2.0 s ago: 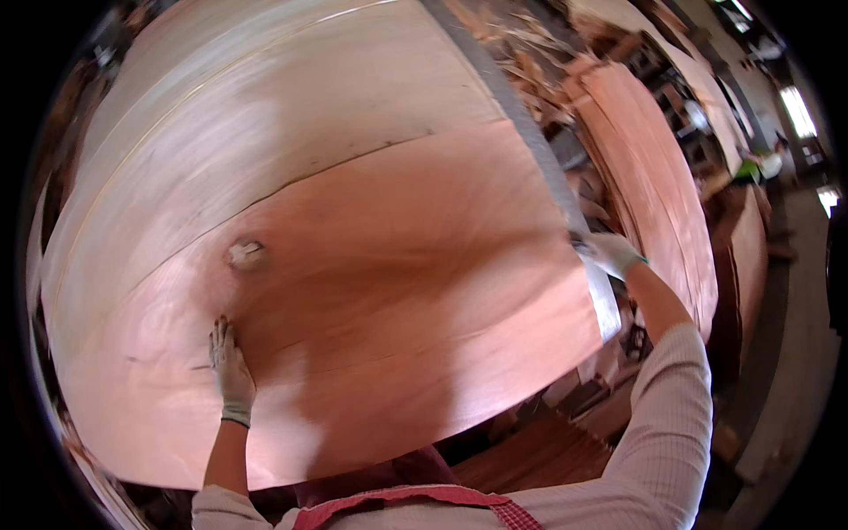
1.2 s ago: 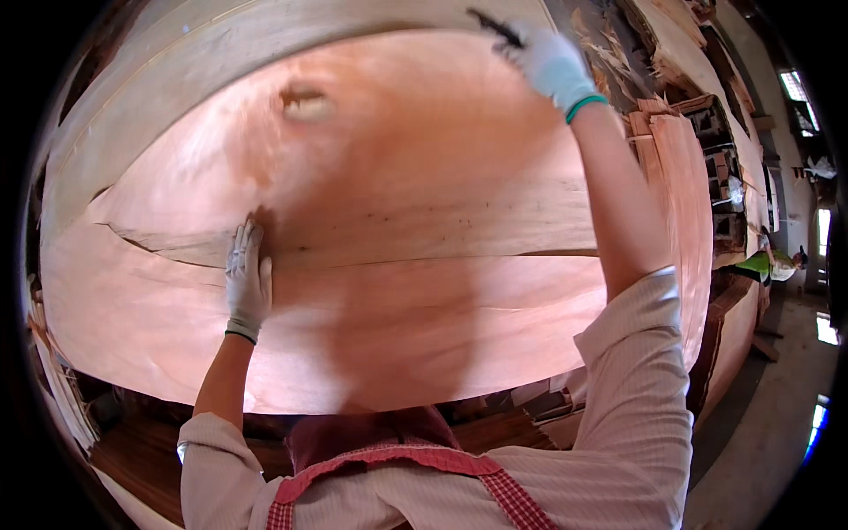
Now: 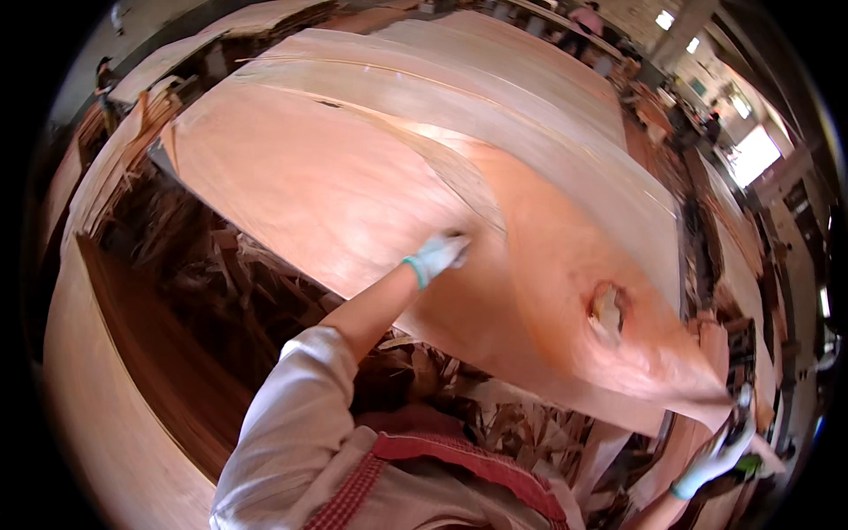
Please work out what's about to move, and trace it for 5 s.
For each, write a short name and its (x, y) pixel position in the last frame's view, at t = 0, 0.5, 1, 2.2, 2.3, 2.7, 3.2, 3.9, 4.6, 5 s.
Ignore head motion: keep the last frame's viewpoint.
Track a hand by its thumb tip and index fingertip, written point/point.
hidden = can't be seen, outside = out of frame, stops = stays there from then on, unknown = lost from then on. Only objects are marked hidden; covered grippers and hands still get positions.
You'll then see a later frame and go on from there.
small black knife: (737, 417) hidden hidden (453, 124) (392, 121) (314, 98) (403, 119) (386, 137) (392, 109) (368, 100)
pink veneer piece with knot hole: (563, 272) (586, 323) (543, 132) (378, 154) (378, 154) (378, 154) (378, 154) (378, 154) (395, 149) (365, 135)
left hand: (479, 238)/(480, 243) (478, 242)/(500, 260) (400, 12)/(403, 14) (309, 96)/(303, 87) (317, 100)/(317, 91) (308, 97)/(312, 87) (315, 97)/(314, 89) (315, 101)/(313, 89) (312, 108)/(317, 104) (309, 104)/(318, 100)

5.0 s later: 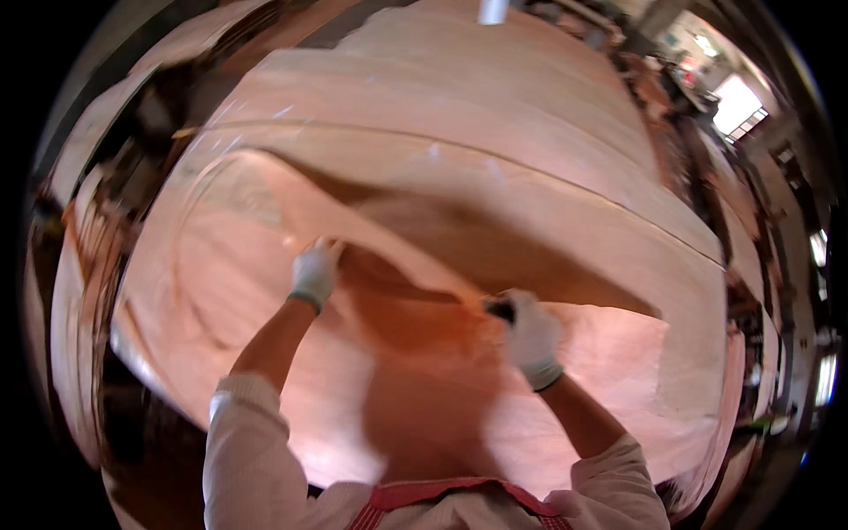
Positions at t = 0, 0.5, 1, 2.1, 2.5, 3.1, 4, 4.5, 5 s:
small black knife: (498, 309) (528, 90) (510, 94) (464, 419) (633, 384) (347, 498) (392, 326) (446, 305) (488, 325)
pink veneer piece with knot hole: (444, 291) (480, 146) (475, 128) (503, 181) stops
white perforated tape strip: (493, 11) (493, 11) (493, 11) (491, 288) outside (315, 468) (365, 346) (417, 377) (449, 398)
left hand: (330, 259)/(340, 243) (322, 125)/(338, 90) (399, 15)/outside unknown
right hand: (503, 314)/(507, 296) (529, 104)/(531, 98) (497, 94)/(499, 100) (453, 380)/(446, 381) (615, 394)/(631, 359) (293, 480)/(292, 470) (379, 313)/(381, 320) (435, 279)/(442, 279) (478, 315)/(483, 321)

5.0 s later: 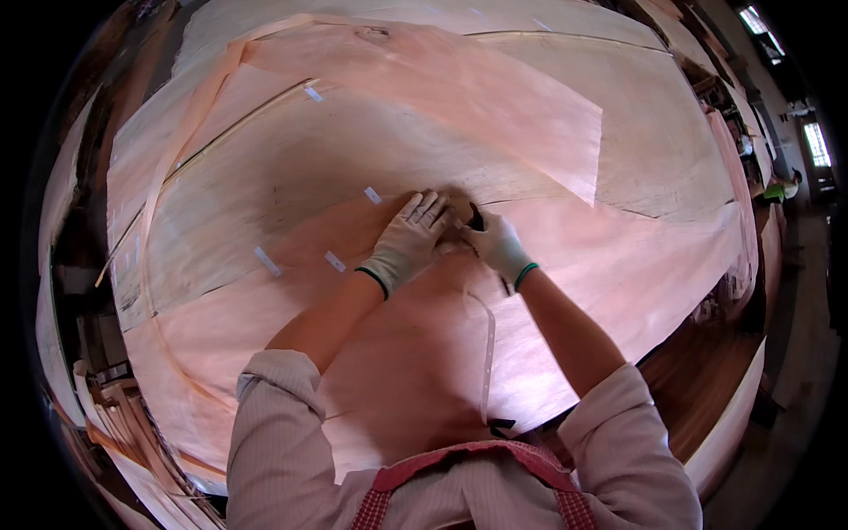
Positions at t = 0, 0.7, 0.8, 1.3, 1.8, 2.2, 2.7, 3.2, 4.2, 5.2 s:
small black knife: (481, 225) (579, 227) (605, 279) (695, 341) (660, 301) (658, 266) (685, 242) (741, 277) (722, 241) (727, 205)
white perforated tape strip: (489, 325) (562, 295) (599, 327) (713, 337) (670, 299) (672, 270) (688, 282) (755, 290) (732, 236) (729, 225)
left hand: (450, 241)/(449, 206) (550, 247)/(554, 224) (592, 286)/(597, 269) (688, 302)/(689, 302) (646, 251)/(641, 249) (638, 231)/(640, 213) (670, 248)/(670, 232) (745, 269)/(743, 269) (717, 211)/(717, 209) (731, 213)/(734, 202)
right hand: (465, 222)/(474, 223) (577, 230)/(576, 227) (600, 280)/(604, 268) (690, 347)/(689, 343) (656, 299)/(652, 300) (657, 265)/(656, 262) (686, 245)/(687, 242) (741, 276)/(739, 272) (720, 238)/(717, 240) (726, 206)/(724, 203)

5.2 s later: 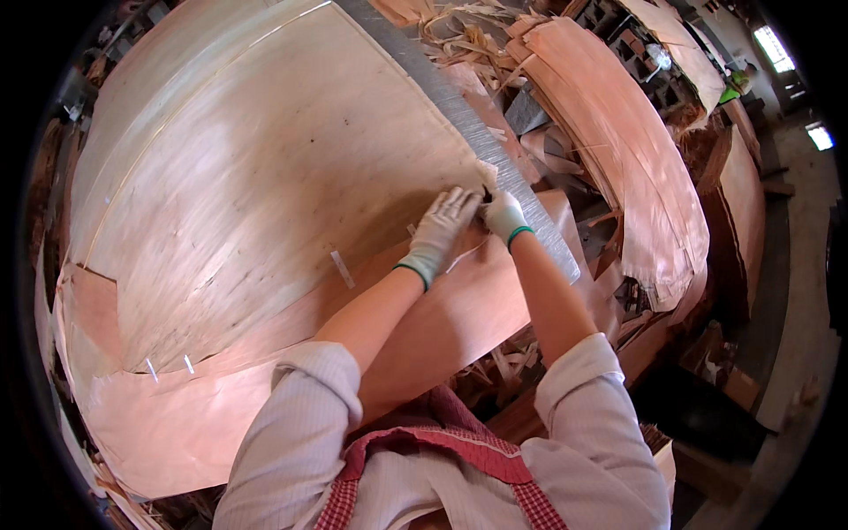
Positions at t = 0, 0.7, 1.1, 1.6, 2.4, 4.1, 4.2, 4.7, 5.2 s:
small black knife: (486, 199) hidden hidden hidden hidden (131, 475) (135, 476) (145, 489) (149, 495)
left hand: (458, 227)/(466, 198) (281, 363)/(273, 340) (280, 435)/(268, 419) (264, 489)/(263, 478) (255, 488)/(256, 482) unknown
right hand: (478, 205)/(483, 196) (602, 271)/(602, 246) (395, 401)/(384, 384) (397, 488)/(383, 472) (312, 460)/(316, 456) (133, 480)/(135, 477) (136, 480)/(138, 478) (147, 492)/(148, 491) (148, 496)/(151, 496)

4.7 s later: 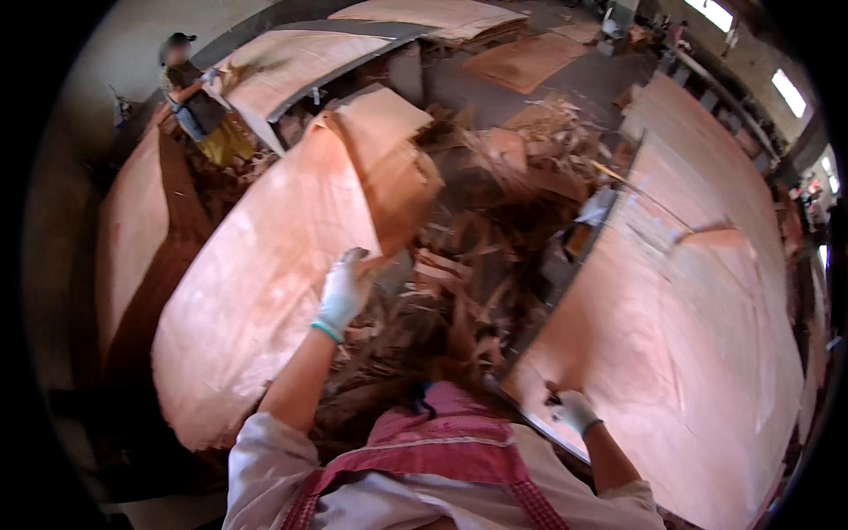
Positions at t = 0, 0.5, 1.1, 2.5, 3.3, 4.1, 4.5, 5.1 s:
small black knife: (553, 400) (551, 415) (667, 295) (275, 98) hidden hidden hidden hidden
pink veneer piece with knot hole: (742, 285) (742, 285) (742, 285) (697, 336) (632, 389) (611, 376) (617, 368) (626, 386)
long pink veneer sheet with folded end: (278, 265) (320, 204) (270, 294) stops
left hand: (371, 269)/(365, 248) (344, 244)/(360, 226) (497, 149)/(498, 150) (655, 281)/(701, 284) (530, 356)/(529, 387) (519, 345)/(522, 365) (515, 345)/(515, 366) (543, 234)/(547, 254)
right hand: (552, 408)/(549, 407) (543, 413)/(548, 420) (660, 284)/(670, 294) (244, 79)/(220, 100) (494, 355)/(493, 343) (446, 363)/(446, 356) (467, 294)/(444, 299) (563, 403)/(561, 418)

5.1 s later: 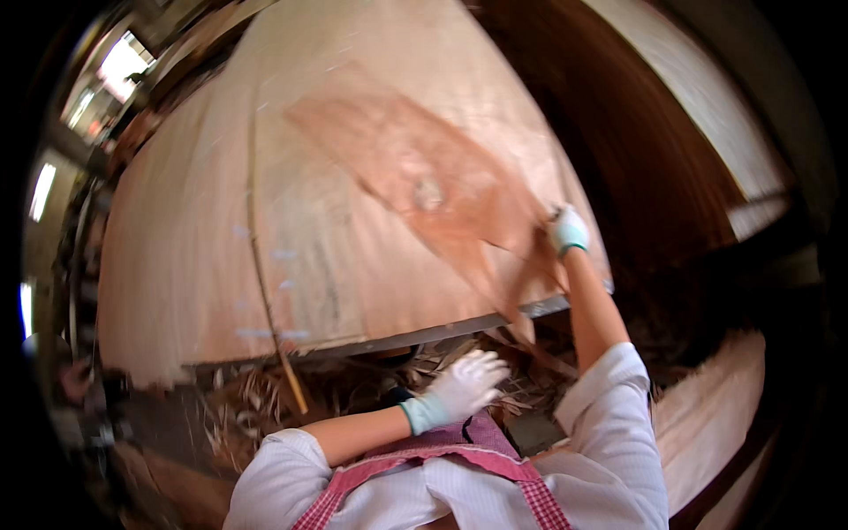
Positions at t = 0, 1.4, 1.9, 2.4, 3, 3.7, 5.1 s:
small black knife: hidden hidden outside (460, 383) hidden hidden (238, 455)
pink veneer piece with knot hole: (431, 179) (632, 497) (605, 510) hidden hidden hidden hidden
bent orange veneer scrap: (312, 443) (312, 443) (312, 443) (312, 443) (312, 443) (299, 442) (289, 457)
left hand: (494, 392)/(502, 369) (408, 354)/(414, 332) (435, 386)/(443, 366) (395, 455)/(394, 445) (318, 453)/(319, 454) (319, 458)/(320, 456) (310, 439)/(307, 437)
right hand: (552, 221)/(558, 210) outside outside (449, 388)/(449, 390) (315, 286)/(313, 274) (247, 250)/(256, 237) (243, 464)/(244, 457)

